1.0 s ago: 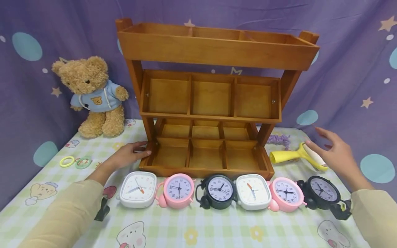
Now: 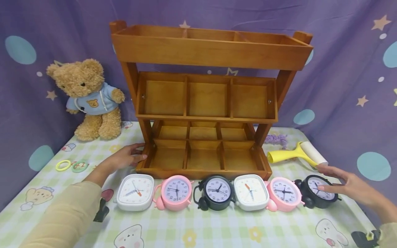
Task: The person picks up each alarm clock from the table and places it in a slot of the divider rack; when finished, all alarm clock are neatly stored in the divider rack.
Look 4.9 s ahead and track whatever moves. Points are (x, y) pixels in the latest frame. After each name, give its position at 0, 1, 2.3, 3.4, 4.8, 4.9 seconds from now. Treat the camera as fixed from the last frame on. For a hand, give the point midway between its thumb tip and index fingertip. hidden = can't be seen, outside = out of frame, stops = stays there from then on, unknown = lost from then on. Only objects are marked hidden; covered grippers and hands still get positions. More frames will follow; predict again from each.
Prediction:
black twin-bell alarm clock: (318, 191) (318, 190) (292, 160) (214, 148) (167, 149) (167, 150)
right hand: (313, 176) (305, 185) (280, 154) (205, 143) (158, 144) (158, 146)

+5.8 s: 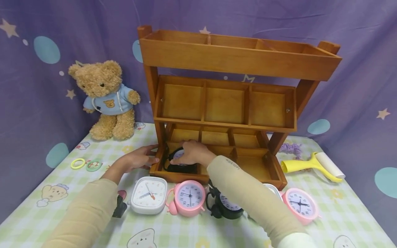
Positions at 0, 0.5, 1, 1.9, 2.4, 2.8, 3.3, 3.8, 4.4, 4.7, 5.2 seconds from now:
pink twin-bell alarm clock: (300, 205) (300, 205) (300, 205) (300, 205) (300, 205) (300, 205) (300, 205) (307, 206) (315, 202) (318, 196) (318, 188)
right hand: (172, 153) (178, 147) (195, 147) (249, 154) (279, 168) (295, 185) (294, 200) (289, 202) (301, 198) (305, 192) (304, 184)

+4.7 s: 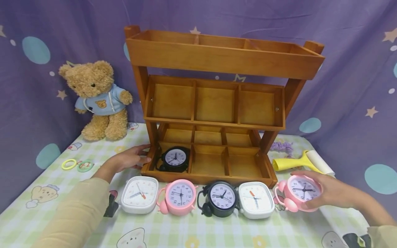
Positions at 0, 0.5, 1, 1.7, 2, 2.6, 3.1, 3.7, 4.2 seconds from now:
pink twin-bell alarm clock: (303, 192) (302, 185) (284, 174) (246, 163) (225, 157) (211, 158) (209, 160) (210, 162) (212, 162)
right hand: (294, 190) (293, 182) (275, 172) (237, 163) (216, 157) (202, 158) (201, 163) (202, 163) (210, 157)

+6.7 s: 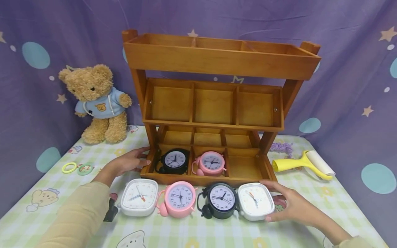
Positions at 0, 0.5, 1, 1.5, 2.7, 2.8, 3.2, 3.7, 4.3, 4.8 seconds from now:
white square alarm clock: (256, 201) (259, 204) (260, 204) (260, 204) (261, 166) (258, 163) (250, 160) (244, 162) stops
right hand: (258, 198) (261, 203) (258, 203) (257, 203) (257, 166) (254, 163) (246, 161) (240, 163) (239, 164) (240, 155)

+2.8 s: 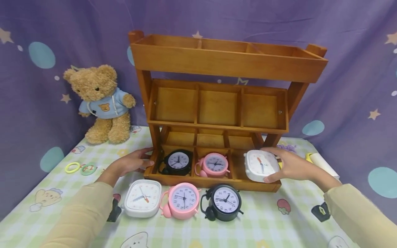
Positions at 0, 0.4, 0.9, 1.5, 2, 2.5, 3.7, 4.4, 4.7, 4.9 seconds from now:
white square alarm clock: (262, 165) (254, 162) (248, 164) (247, 165) (250, 167) stops
right hand: (258, 165) (250, 163) (244, 165) (243, 166) (243, 157) (247, 167) (234, 199) (222, 201) stops

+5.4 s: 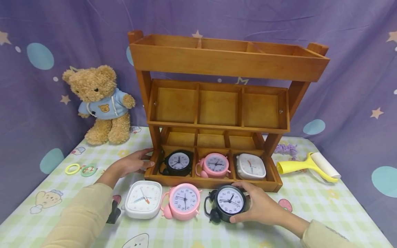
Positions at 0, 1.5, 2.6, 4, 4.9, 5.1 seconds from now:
black twin-bell alarm clock: (229, 203) (223, 137) (179, 102) (177, 108) stops
right hand: (226, 201) (221, 138) (175, 101) (172, 97) (190, 111) (195, 119)

